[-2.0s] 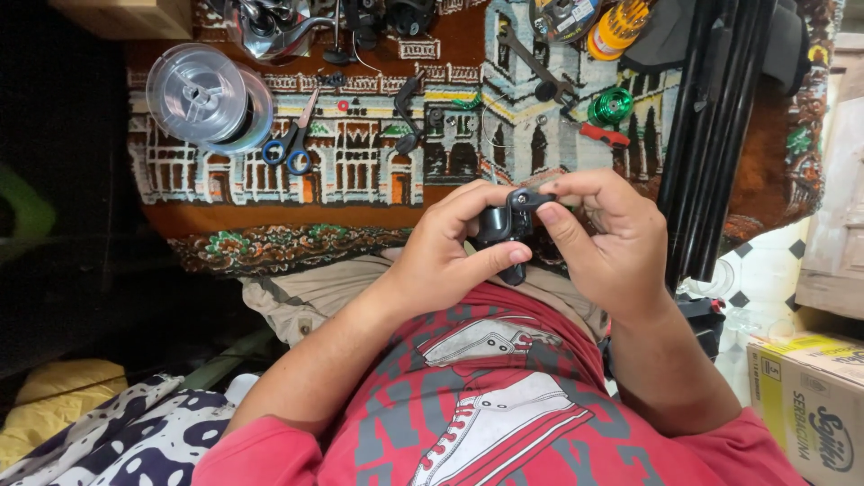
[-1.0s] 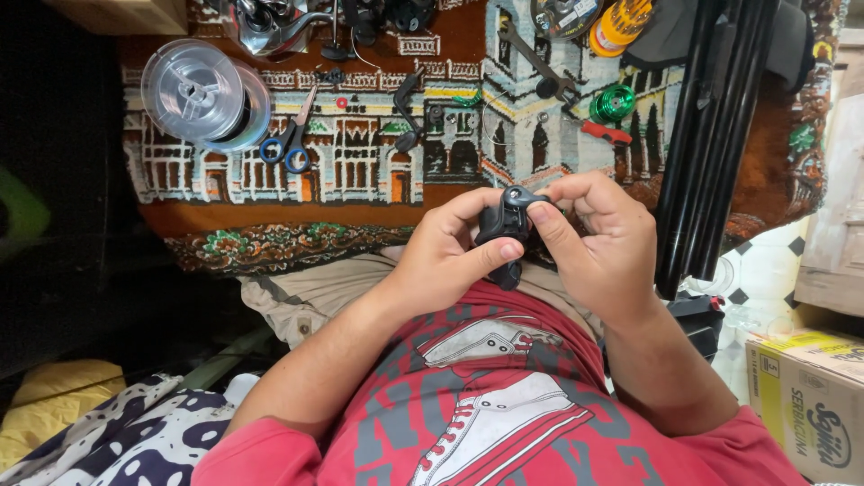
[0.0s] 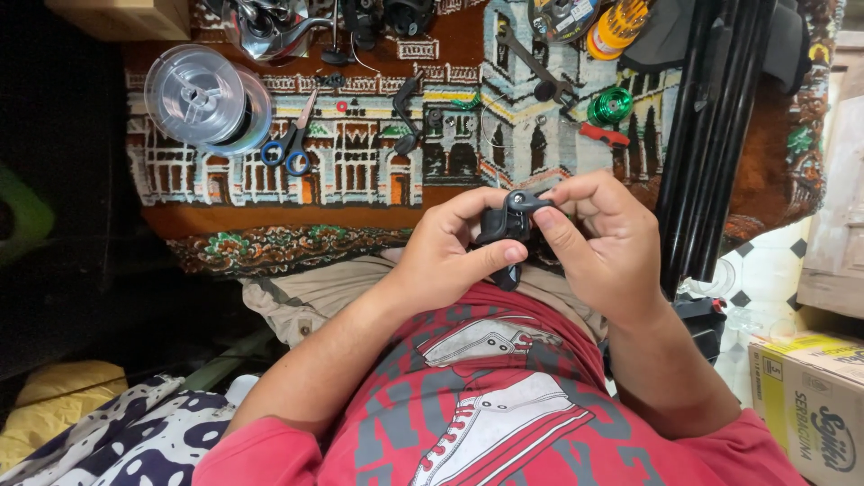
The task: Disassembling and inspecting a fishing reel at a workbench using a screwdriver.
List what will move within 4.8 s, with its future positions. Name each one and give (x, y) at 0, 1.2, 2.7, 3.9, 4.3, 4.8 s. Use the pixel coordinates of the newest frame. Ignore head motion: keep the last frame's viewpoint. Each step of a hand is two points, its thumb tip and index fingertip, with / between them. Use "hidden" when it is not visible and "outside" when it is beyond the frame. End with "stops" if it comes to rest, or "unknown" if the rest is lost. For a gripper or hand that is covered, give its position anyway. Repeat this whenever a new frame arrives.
black fishing reel body: (510, 231) (509, 229) (513, 248) (515, 244) (514, 239) (513, 230)
small green metallic cover plate: hidden hidden (565, 255) hidden hidden (543, 212)
left hand: (524, 251)/(525, 207) (532, 256)/(527, 205) (549, 277)/(548, 217) (538, 268)/(544, 228) (542, 265)/(544, 226) (523, 248)/(537, 198)
right hand: (538, 210)/(541, 199) (536, 207)/(537, 185) (549, 256)/(552, 237) (561, 206)/(546, 200) (567, 199)/(574, 194) (536, 210)/(550, 201)

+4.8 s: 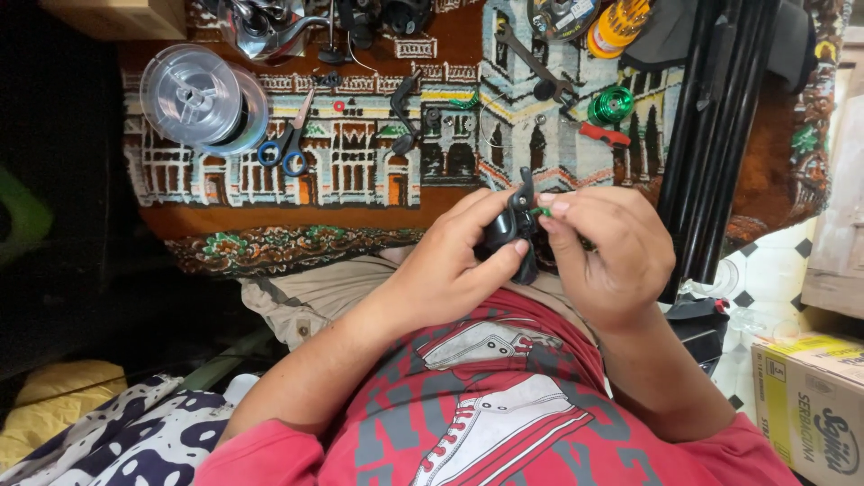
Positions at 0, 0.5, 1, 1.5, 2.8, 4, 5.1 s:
black fishing reel body: (513, 229) (511, 231) (516, 231) (519, 239) (501, 232) (457, 155) (483, 162)
small green metallic cover plate: (543, 212) (532, 226) (561, 235) (538, 232) (510, 230) (464, 173) (492, 159)
left hand: (523, 248)/(537, 198) (522, 252)/(539, 206) (528, 253)/(547, 210) (529, 263)/(548, 222) (509, 246)/(534, 212) (469, 183)/(461, 140) (496, 173)/(491, 140)
right hand: (535, 210)/(550, 201) (526, 235)/(534, 233) (565, 237)/(577, 237) (532, 237)/(547, 237) (518, 234)/(515, 245) (513, 84)/(511, 76) (497, 165)/(500, 164)

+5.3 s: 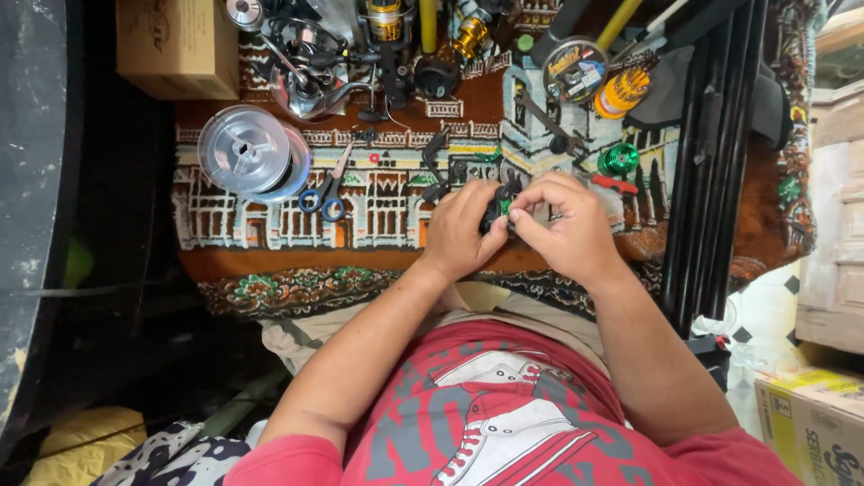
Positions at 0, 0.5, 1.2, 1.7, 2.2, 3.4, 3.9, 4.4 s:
small green metallic cover plate: (504, 205) (506, 206) (507, 211) (508, 213) (510, 214) (513, 219) stops
left hand: (509, 219)/(503, 186) (509, 219)/(504, 186) (510, 223)/(506, 189) (511, 224)/(507, 191) (514, 227)/(509, 191) (516, 230)/(513, 195) stops
right hand: (512, 212)/(515, 212) (515, 208)/(514, 214) (516, 214)/(516, 216) (521, 219)/(521, 215) (523, 221)/(521, 209) (524, 217)/(517, 209) (527, 220)/(527, 217) (525, 219)/(538, 223)

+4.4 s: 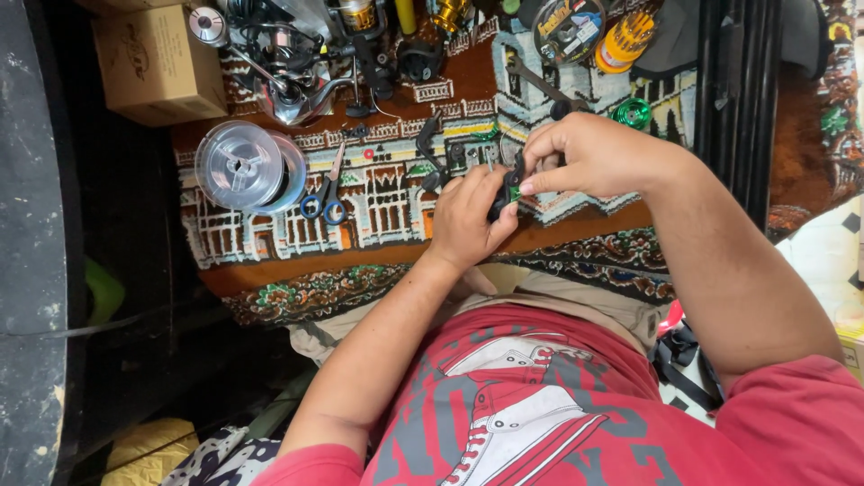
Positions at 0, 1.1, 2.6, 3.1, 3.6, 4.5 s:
right hand: (524, 189)/(538, 192) (532, 195)/(529, 194) (531, 194)/(523, 181) (530, 193)/(518, 182) (525, 194)/(520, 184) (514, 188)/(508, 179)

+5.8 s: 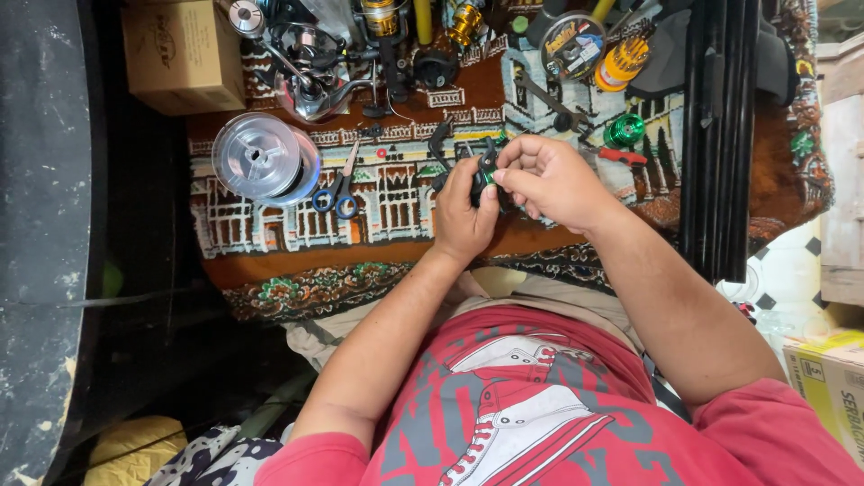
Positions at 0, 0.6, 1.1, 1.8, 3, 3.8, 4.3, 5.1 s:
small red-handled screwdriver: (621, 155) (621, 155) (621, 155) (621, 155) (616, 164) (542, 189) (542, 190) (529, 185)
right hand: (503, 178)/(498, 172) (503, 176)/(499, 172) (501, 177)/(498, 172) (502, 176)/(498, 172) (610, 174)/(617, 158) (539, 189)/(529, 178) (538, 192)/(529, 179) (526, 181)/(536, 177)

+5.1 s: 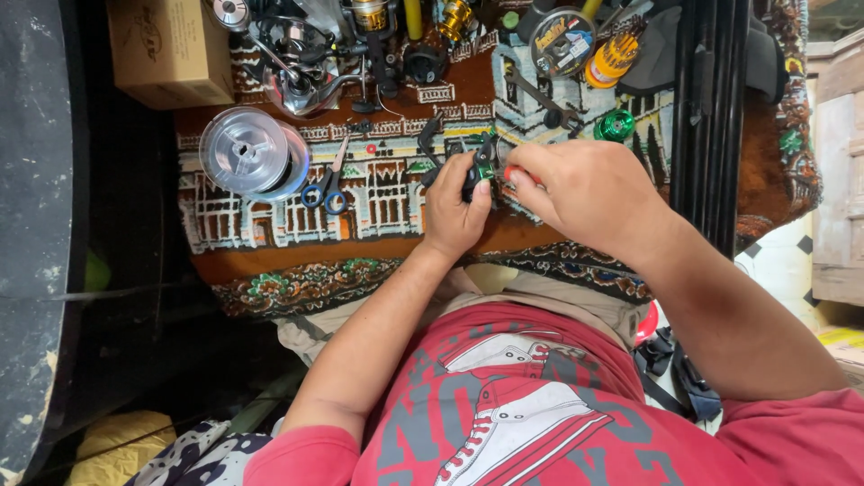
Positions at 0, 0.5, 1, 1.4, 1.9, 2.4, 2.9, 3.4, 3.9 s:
small red-handled screwdriver: (517, 174) (523, 166) (522, 160) (515, 157) (505, 149) (507, 150) (507, 147) (502, 149) (500, 154)
right hand: (516, 172)/(527, 168) (524, 172)/(523, 156) (510, 161)/(521, 157) (518, 164)/(520, 157) (490, 154)/(519, 149) (500, 152)/(508, 148) (494, 155)/(535, 144) (499, 159)/(521, 129) (508, 162)/(529, 137)

